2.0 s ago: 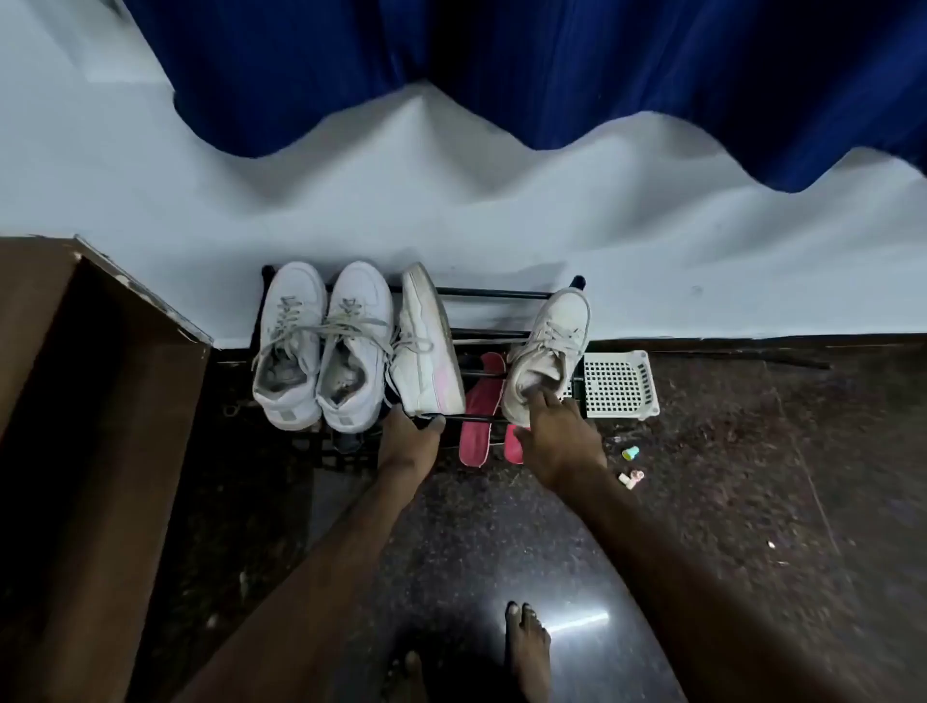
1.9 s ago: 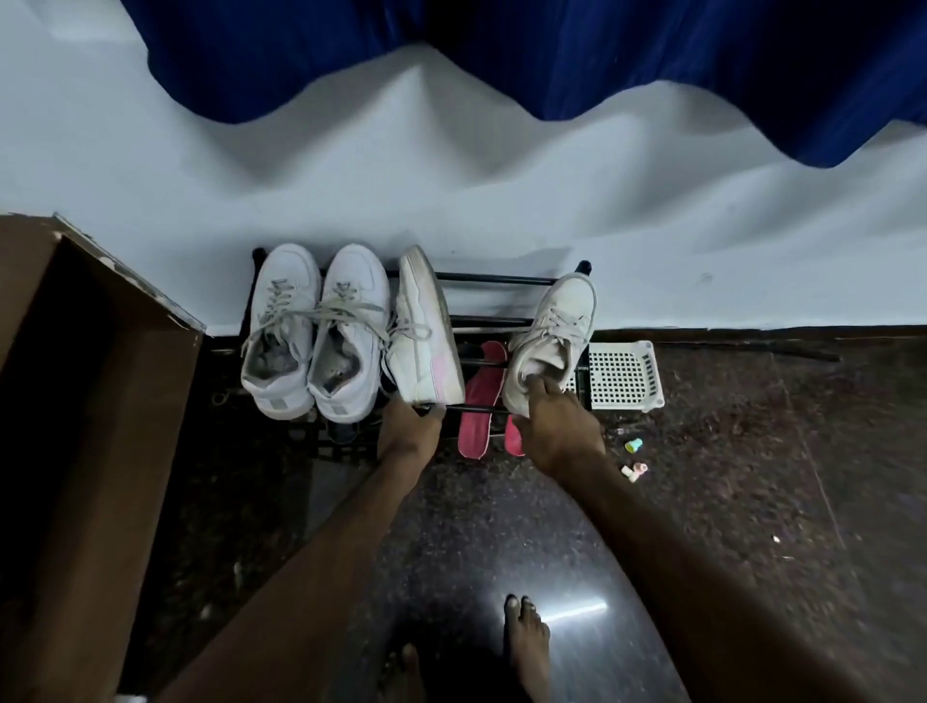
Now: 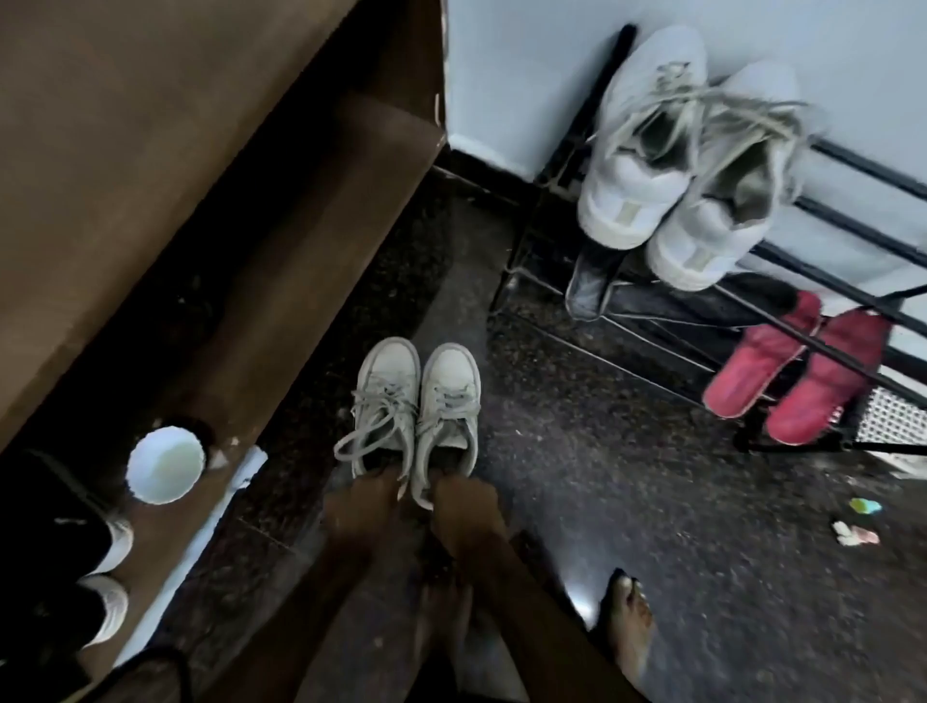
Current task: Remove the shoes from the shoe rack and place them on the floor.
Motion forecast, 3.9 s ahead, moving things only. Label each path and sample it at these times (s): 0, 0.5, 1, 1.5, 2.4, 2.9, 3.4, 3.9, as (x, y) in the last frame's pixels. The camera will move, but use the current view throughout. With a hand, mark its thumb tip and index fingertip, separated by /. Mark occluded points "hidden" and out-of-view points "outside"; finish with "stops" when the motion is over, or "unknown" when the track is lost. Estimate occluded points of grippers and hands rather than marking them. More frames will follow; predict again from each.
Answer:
large white sneaker: (645, 138) (645, 138) (645, 138) (645, 138) (640, 112) (523, 233) (499, 451) (483, 404)
large white sneaker: (731, 177) (731, 177) (731, 177) (731, 177) (710, 174) (601, 274) (562, 482) (529, 425)

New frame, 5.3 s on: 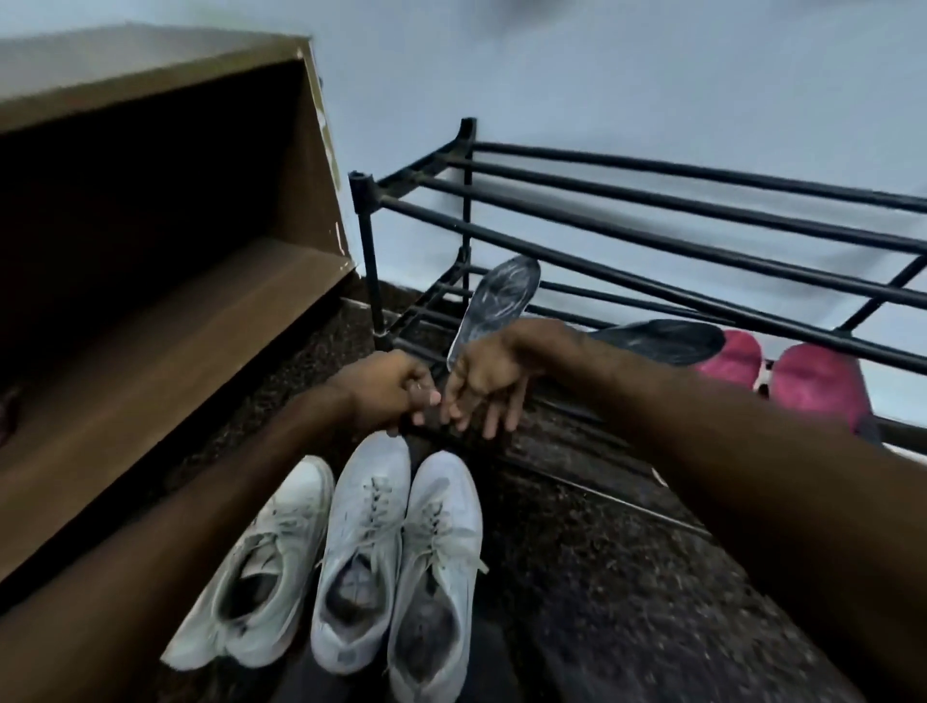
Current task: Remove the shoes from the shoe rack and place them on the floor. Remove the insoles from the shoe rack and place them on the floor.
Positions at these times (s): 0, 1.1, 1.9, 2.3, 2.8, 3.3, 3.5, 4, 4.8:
black insole: (495, 304) (492, 324) (567, 662) (561, 602) (561, 609) (570, 629) stops
black insole: (652, 342) (614, 347) outside (651, 657) (649, 646) (684, 664) stops
pink insole: (731, 359) (731, 359) (731, 359) (731, 359) (731, 359) (731, 359) (709, 407) (730, 481) outside
pink insole: (818, 384) (818, 384) (818, 384) (818, 384) (818, 384) (818, 384) (800, 426) (797, 473) outside
left hand: (439, 398)/(427, 409) (488, 377)/(492, 387) outside outside outside (675, 462)/(664, 486) (705, 429)/(689, 449) (738, 550)/(721, 521) outside
right hand: (464, 419)/(457, 429) (554, 366)/(543, 388) outside outside (673, 691)/outside (843, 523)/(793, 542) (818, 475)/(781, 510) (824, 565)/(816, 566) outside

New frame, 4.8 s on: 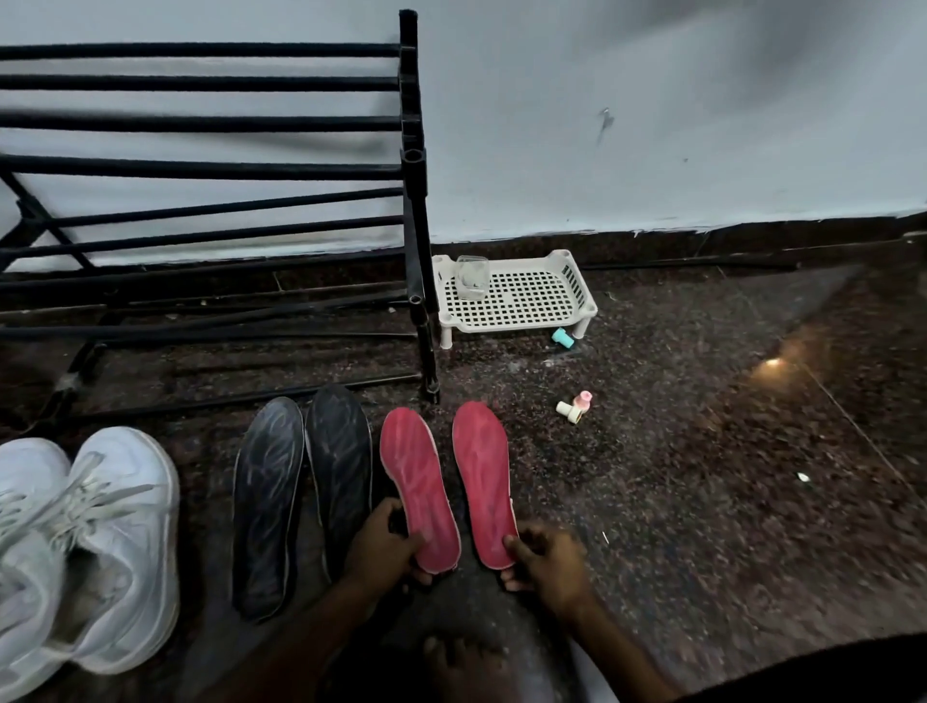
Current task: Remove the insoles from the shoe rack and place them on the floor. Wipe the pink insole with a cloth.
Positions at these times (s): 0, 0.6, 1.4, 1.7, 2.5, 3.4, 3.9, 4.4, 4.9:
pink insole: (420, 487) (414, 483) (414, 465) (413, 467) (413, 480) stops
pink insole: (485, 483) (473, 476) (471, 463) (471, 463) (476, 478) stops
small white cloth: (472, 277) (472, 277) (472, 277) (472, 277) (472, 277) hidden hidden (471, 281) (483, 379)
left hand: (428, 536)/(415, 522) (412, 510)/(394, 510) (452, 524)/(436, 469) (448, 521)/(430, 467) (474, 354)/(475, 327) (477, 364)/(473, 340) (476, 367)/(469, 343) (473, 364)/(467, 338) (453, 384)/(466, 394)
right hand: (509, 543)/(500, 540) (487, 527)/(492, 484) (459, 509)/(461, 464) (461, 508)/(462, 467) (496, 305)/(489, 280) (473, 279)/(484, 274) (465, 277)/(483, 269) (480, 269)/(487, 265) (496, 399)/(488, 382)

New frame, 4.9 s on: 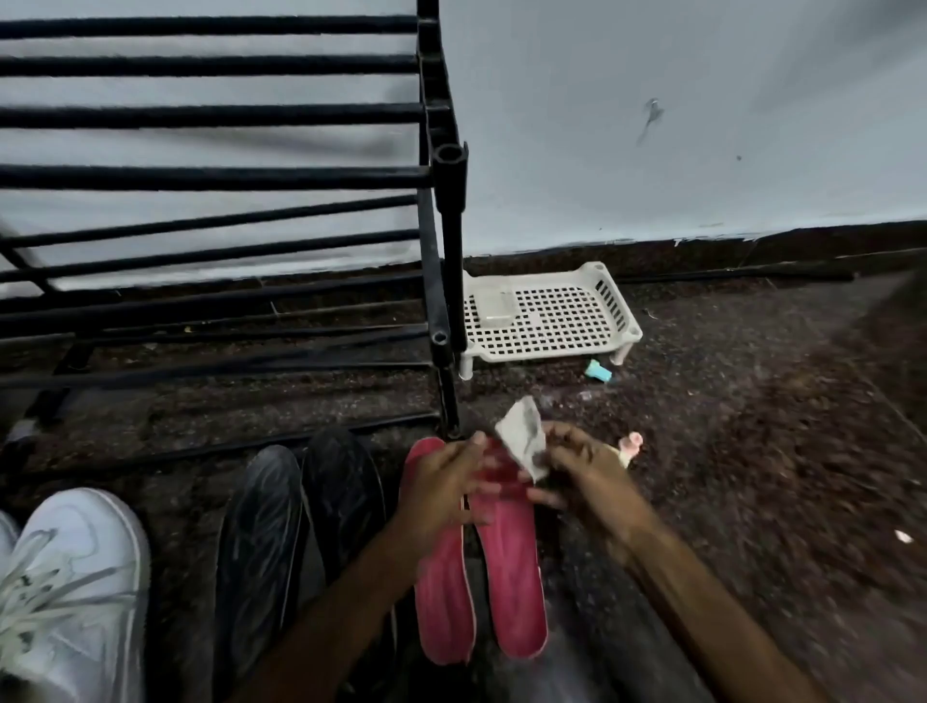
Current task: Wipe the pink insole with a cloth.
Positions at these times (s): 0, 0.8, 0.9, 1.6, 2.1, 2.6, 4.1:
pink insole: (511, 558) (511, 558) (511, 558) (511, 558) (510, 543) (491, 553) (511, 593)
small white cloth: (523, 435) (514, 525) (524, 504) (527, 487) (519, 473) (505, 473) (482, 483)
left hand: (486, 441)/(500, 451) (494, 506)/(496, 509) (482, 492)/(488, 494) (492, 505)/(486, 490) (477, 479)/(472, 481) (415, 444)/(489, 444) (464, 464)/(522, 459)
right hand: (538, 458)/(528, 437) (521, 515)/(506, 516) (532, 501)/(518, 497) (528, 487)/(527, 483) (519, 476)/(517, 467) (501, 477)/(502, 469) (493, 488)/(481, 475)

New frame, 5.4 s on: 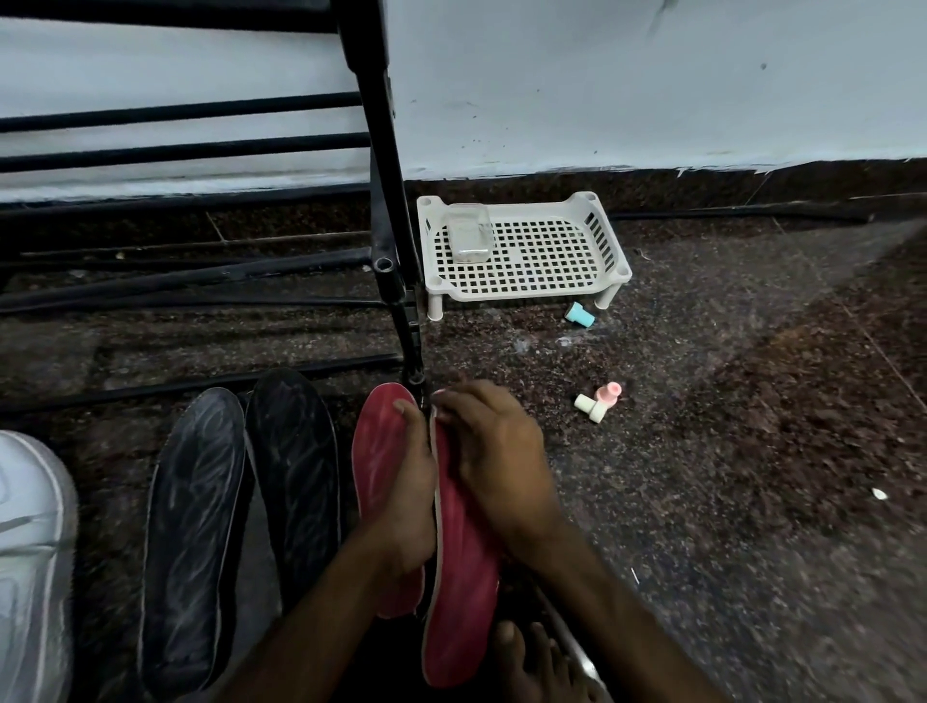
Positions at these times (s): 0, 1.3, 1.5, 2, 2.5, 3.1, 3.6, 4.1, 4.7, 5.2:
pink insole: (461, 539) (452, 488) (455, 480) (466, 481) (457, 477) (443, 459) (456, 487) (453, 488) (438, 482) (441, 488)
small white cloth: hidden (495, 443) (514, 456) (524, 429) (461, 437) (431, 440) (440, 415) (442, 417) (447, 432) (457, 391)
left hand: (412, 398)/(491, 404) (376, 379)/(448, 379) (383, 376)/(465, 375) (386, 397)/(478, 399) (390, 393)/(483, 397) (374, 383)/(474, 389) (389, 404)/(474, 402) (385, 388)/(478, 400) (345, 381)/(446, 379) (389, 387)/(481, 388)
right hand: (450, 419)/(433, 396) (494, 425)/(487, 421) (481, 435)/(479, 436) (497, 416)/(490, 409) (466, 441)/(454, 426) (435, 449)/(425, 429) (449, 424)/(439, 409) (447, 424)/(441, 415) (457, 434)/(451, 416) (473, 403)/(458, 384)

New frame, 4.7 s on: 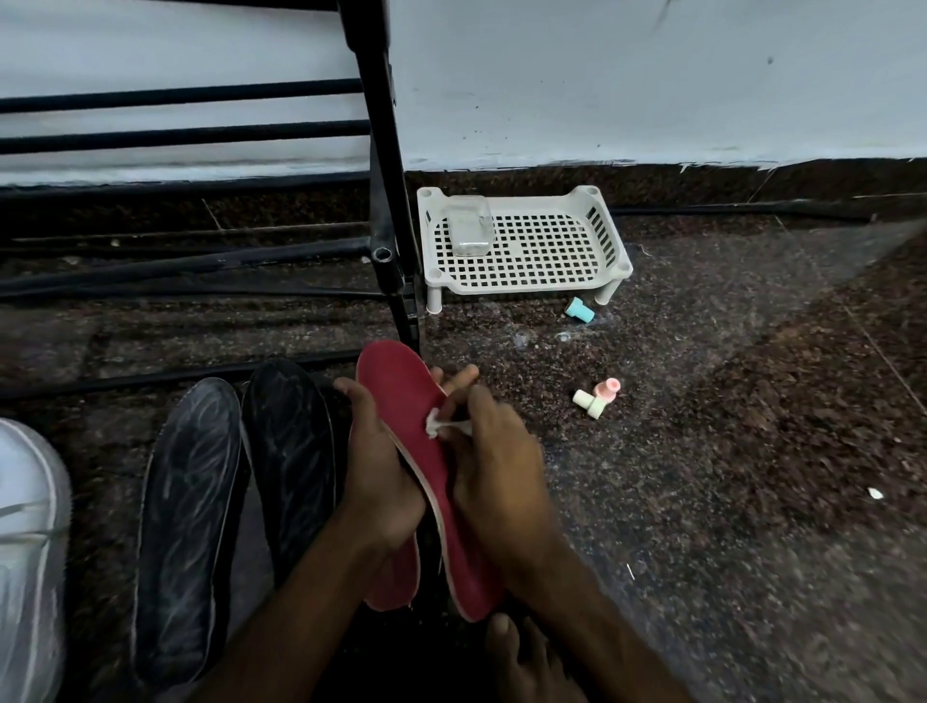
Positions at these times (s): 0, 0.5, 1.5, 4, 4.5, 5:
pink insole: (433, 475) (436, 481) (434, 455) hidden hidden (433, 496)
small white cloth: (443, 425) (453, 384) (507, 461) (461, 430) (467, 435) (525, 440)
left hand: (340, 372)/(443, 372) (385, 379)/(478, 381) (361, 363)/(443, 356) unknown
right hand: (453, 427)/(448, 409) (470, 397)/(455, 376) (466, 442)/(461, 439) (460, 437)/(463, 425) (478, 440)/(459, 427) (523, 439)/(511, 424)

